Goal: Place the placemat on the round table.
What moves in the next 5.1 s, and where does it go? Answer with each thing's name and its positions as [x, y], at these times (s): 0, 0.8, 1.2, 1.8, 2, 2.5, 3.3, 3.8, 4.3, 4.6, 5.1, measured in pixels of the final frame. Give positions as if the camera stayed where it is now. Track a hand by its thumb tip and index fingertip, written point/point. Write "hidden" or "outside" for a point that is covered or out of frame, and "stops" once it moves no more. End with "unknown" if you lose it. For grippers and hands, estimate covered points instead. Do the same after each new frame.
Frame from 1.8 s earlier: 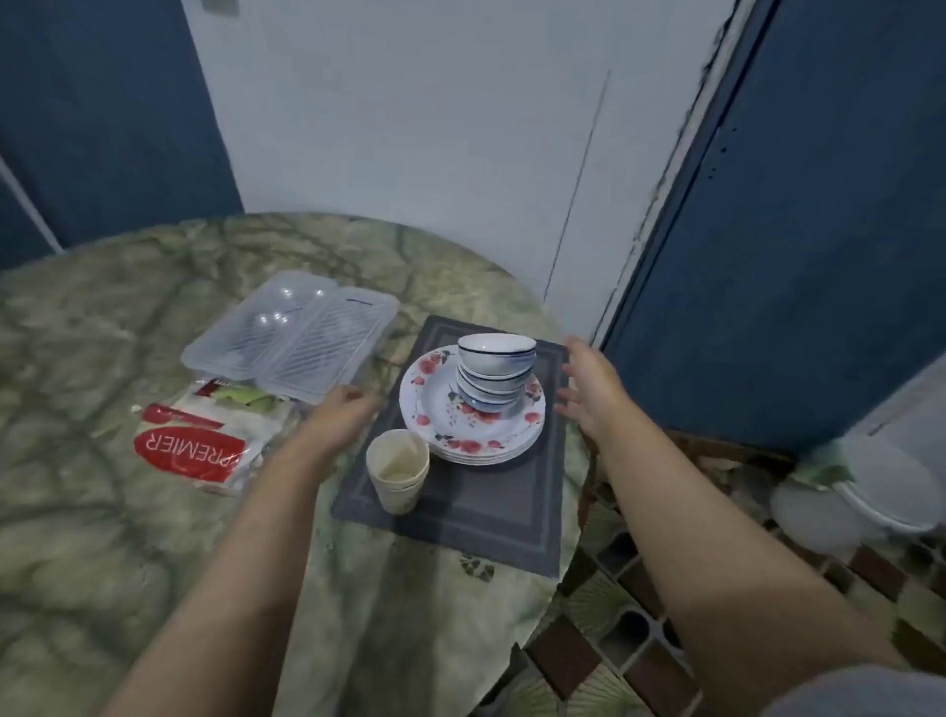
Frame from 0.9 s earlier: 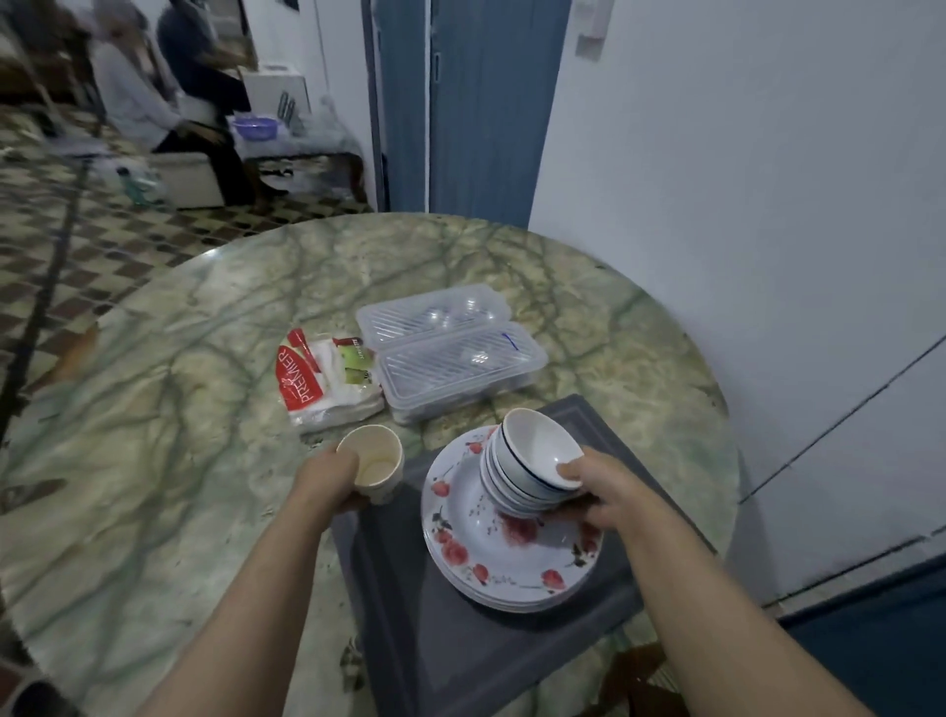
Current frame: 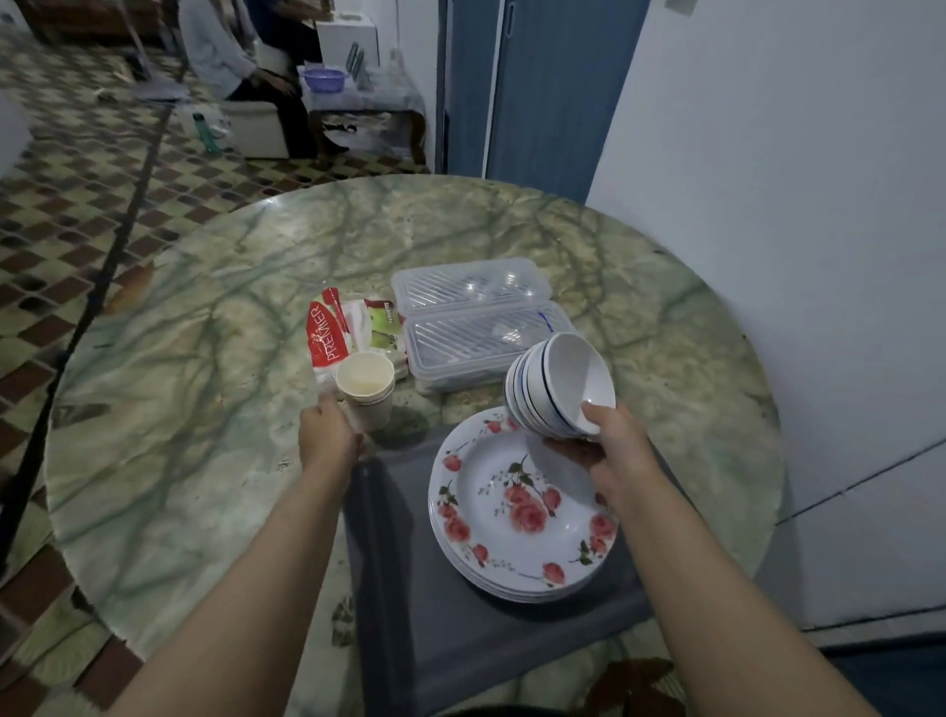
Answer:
stack of blue-rimmed white bowls: [559, 387] [681, 346] [742, 337] [701, 380] [705, 377] [717, 378] stops
stack of rose-patterned plates: [523, 507] [592, 455] [676, 407] [684, 420] stops
gray placemat: [466, 599] [466, 599] [466, 599] [466, 599] [466, 599] [502, 535] [505, 528] [513, 531] [504, 548] [486, 543] [485, 527]
left hand: [329, 384]/[341, 410] [543, 429]/[529, 407] [631, 395]/[613, 383] [623, 392]/[624, 398] [602, 385]/[601, 384] [418, 503]/[364, 494] [384, 544]/[346, 520] [381, 550]/[353, 505] [358, 569]/[358, 559] [358, 553]/[337, 526] [351, 547]/[315, 523]
right hand: [576, 407]/[581, 390] [703, 360]/[705, 345] [773, 345]/[769, 331] [749, 367]/[747, 351] [743, 337]/[729, 335] [636, 458]/[638, 458] [617, 500]/[650, 475] [632, 489]/[677, 442] [648, 489]/[663, 484] [640, 501]/[643, 496] [640, 446]/[636, 424]

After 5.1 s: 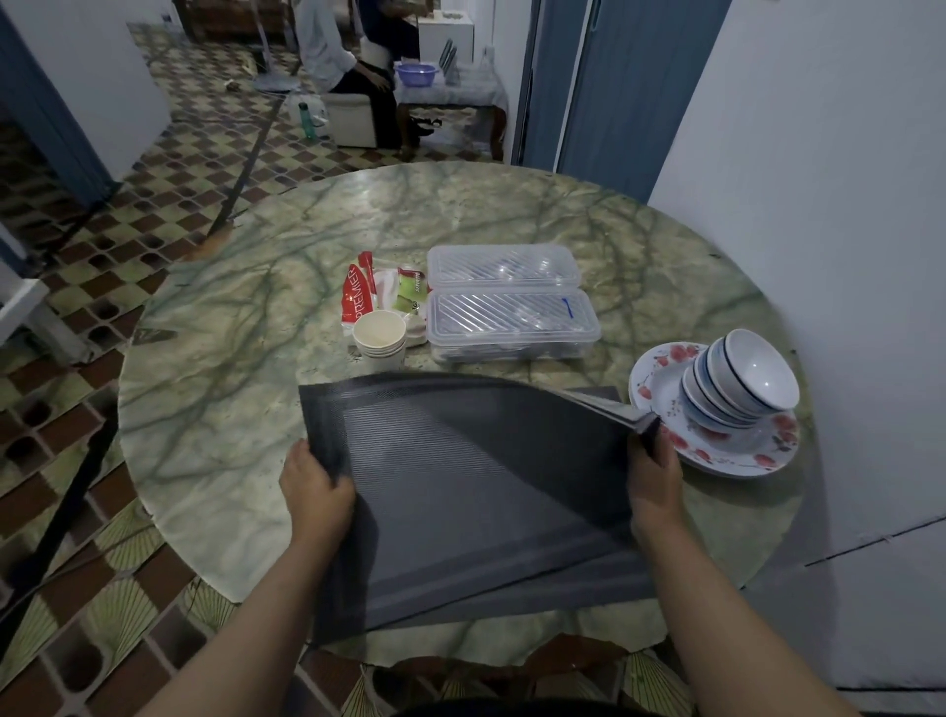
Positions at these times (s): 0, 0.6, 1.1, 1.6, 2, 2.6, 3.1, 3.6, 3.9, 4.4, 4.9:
gray placemat: [476, 495] [467, 479] [325, 421] [3, 254] outside [55, 172] [151, 178] [205, 236] [231, 260] [262, 289] [255, 300]
left hand: [342, 479]/[317, 454] [315, 441]/[310, 435] [127, 389]/[129, 393] outside outside outside [113, 130]/[120, 128] [234, 162]/[236, 153] [268, 180]/[272, 173] [288, 240]/[303, 228] [285, 248]/[305, 235]
right hand: [632, 436]/[633, 415] [633, 428]/[616, 435] [468, 312]/[469, 335] [221, 225]/[209, 225] [137, 243]/[129, 245] [181, 187]/[190, 188] [235, 219]/[239, 207] [243, 307]/[236, 303] [256, 339]/[257, 348] [259, 359]/[272, 369] [244, 378]/[250, 390]

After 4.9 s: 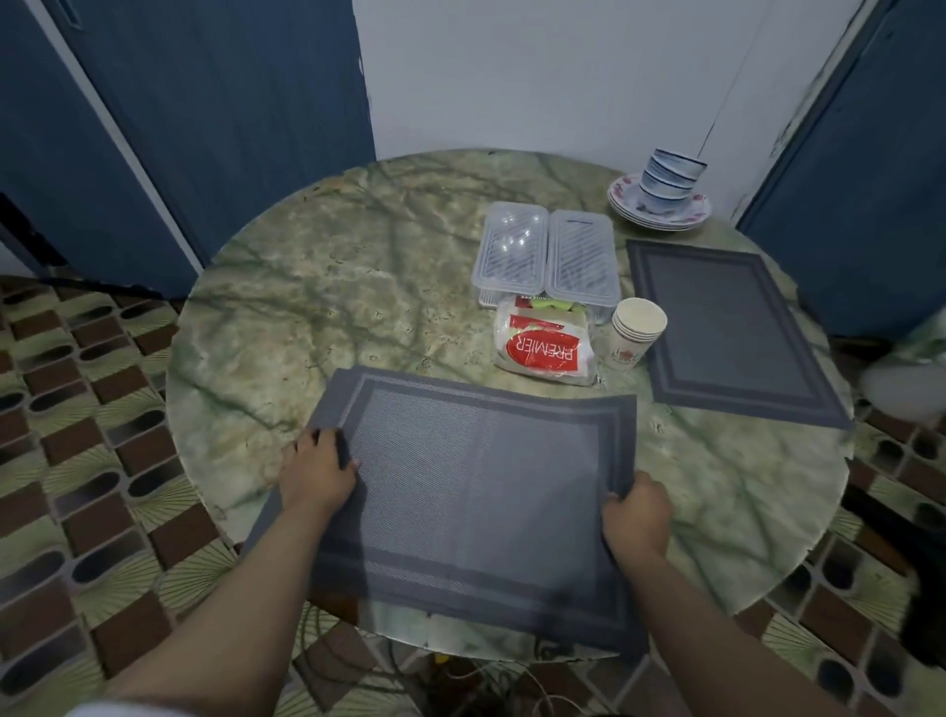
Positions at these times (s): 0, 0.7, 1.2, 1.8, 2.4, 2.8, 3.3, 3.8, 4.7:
gray placemat: [470, 500] [486, 494] [480, 499] [400, 415] [178, 308] [218, 265] [249, 249] [301, 253] [325, 266]
left hand: [357, 461]/[331, 432] [358, 462]/[319, 438] [359, 466]/[296, 430] [274, 363]/[263, 366] [21, 274]/[29, 261] [117, 185]/[113, 186] [201, 165]/[200, 169] [316, 168]/[323, 166] [367, 209]/[373, 203]
right hand: [616, 500]/[629, 495] [600, 472]/[599, 459] [599, 483]/[609, 471] [525, 402]/[532, 400] [320, 297]/[332, 303] [334, 282]/[346, 289] [332, 287]/[345, 302] [339, 295]/[355, 309] [310, 326]/[316, 345]

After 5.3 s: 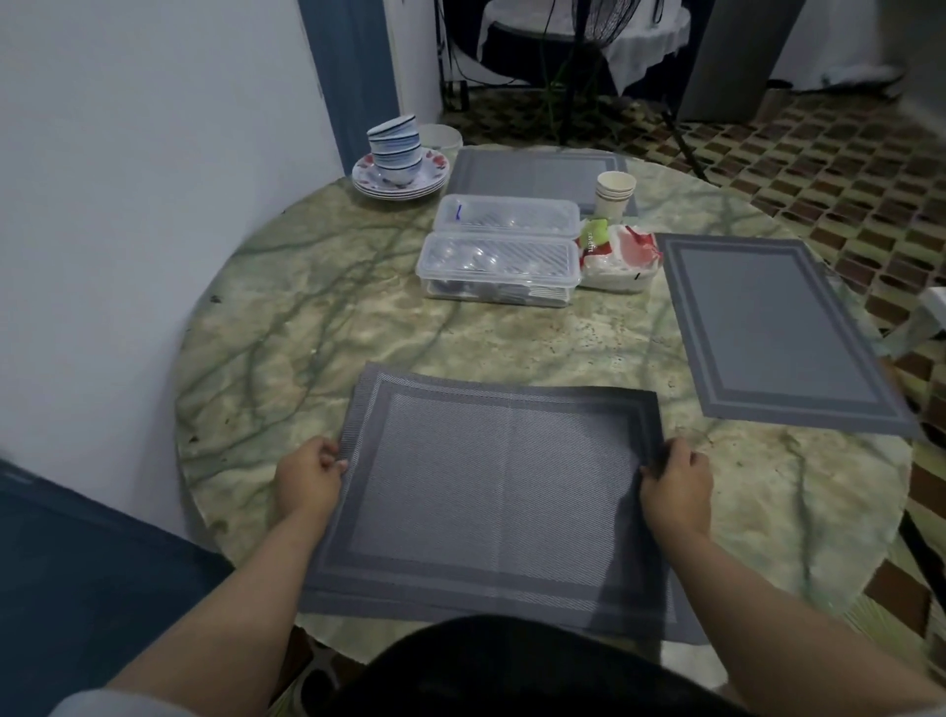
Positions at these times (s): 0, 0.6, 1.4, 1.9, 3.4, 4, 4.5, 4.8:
gray placemat: [500, 495] [498, 498] [384, 419] [330, 382] [316, 284] stops
left hand: [342, 467]/[336, 459] [339, 469]/[334, 468] [329, 411]/[320, 395] [305, 364]/[282, 365] [308, 304]/[293, 288] [297, 314]/[283, 296] [349, 335]/[345, 317] [398, 396]/[393, 378]
right hand: [651, 473]/[666, 456] [649, 484]/[639, 471] [512, 384]/[536, 350] [371, 372]/[380, 345] [364, 310]/[376, 290] [369, 310]/[381, 292] [410, 313]/[421, 295] [557, 388]/[571, 360]

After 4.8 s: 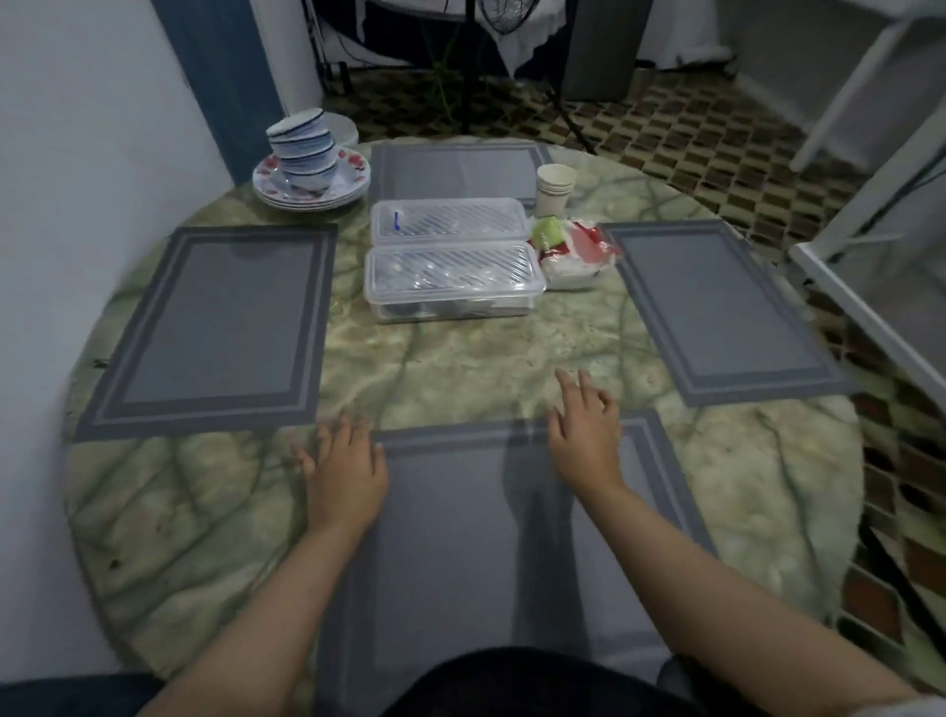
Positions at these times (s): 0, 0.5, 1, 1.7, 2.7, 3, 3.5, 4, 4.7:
gray placemat: [717, 305] [717, 305] [717, 305] [717, 305] [687, 317] [679, 311] [670, 310] [659, 311] [638, 324]
gray placemat: [503, 547] [521, 542] [522, 546] [472, 561] stops
left hand: [375, 447]/[362, 426] [437, 505]/[399, 468] [440, 508]/[401, 470] [620, 416]/[608, 395] [716, 372]/[659, 375] [715, 366]/[652, 368] [682, 362]/[640, 359] [690, 361]/[641, 378] [707, 330]/[651, 339]
right hand: [553, 408]/[559, 375] [618, 496]/[627, 457] [628, 500]/[635, 461] [776, 404]/[763, 372] [744, 303]/[723, 280] [740, 299]/[720, 273] [739, 296]/[720, 270] [737, 295]/[717, 268] [735, 274]/[714, 262]

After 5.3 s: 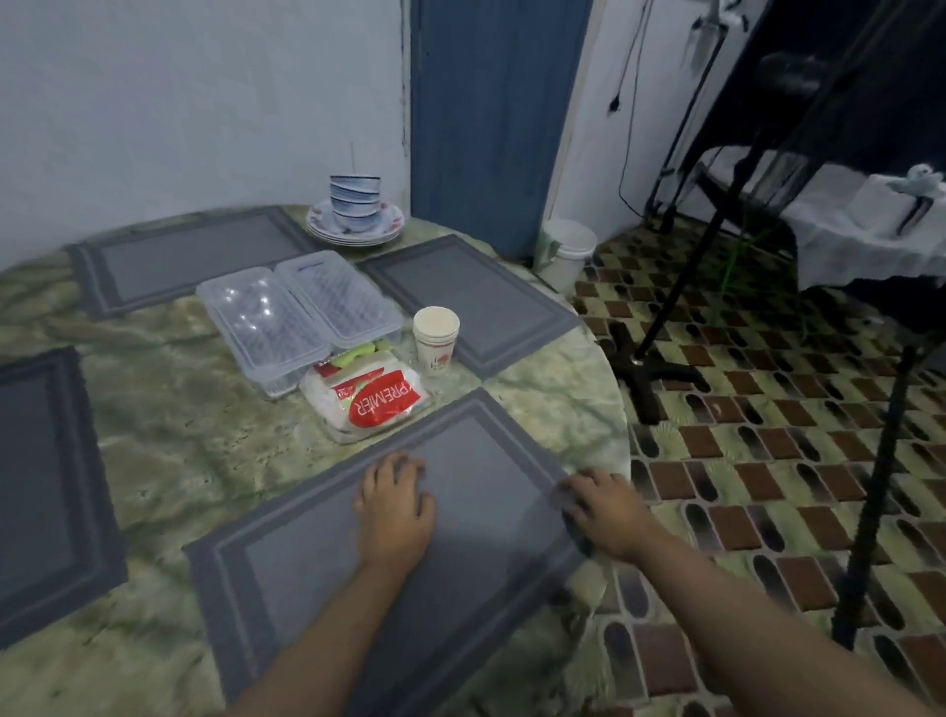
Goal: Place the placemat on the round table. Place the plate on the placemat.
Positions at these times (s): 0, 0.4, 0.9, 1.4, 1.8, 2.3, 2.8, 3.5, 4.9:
stack of blue-rimmed white bowls: [355, 203] [355, 203] [355, 203] [355, 203] [355, 203] [355, 203] [355, 203] [346, 200] [373, 210]
stack of rose-patterned plates: [355, 228] [355, 228] [355, 228] [355, 228] [355, 228] [355, 228] [362, 234] [362, 241] [401, 277]
left hand: [422, 497]/[423, 475] [492, 402]/[500, 395] [546, 290]/[560, 284] [501, 281]/[504, 280] [461, 239]/[458, 242] [409, 230]/[415, 222] [374, 228]/[367, 241] [371, 233]/[358, 241] [432, 281]/[419, 289]
right hand: [571, 504]/[563, 482] [621, 357]/[613, 361] [625, 260]/[619, 262] [583, 248]/[573, 252] [522, 204]/[511, 212] [443, 196]/[433, 205] [375, 179]/[372, 191] [358, 195]/[346, 200] [381, 191]/[378, 205]

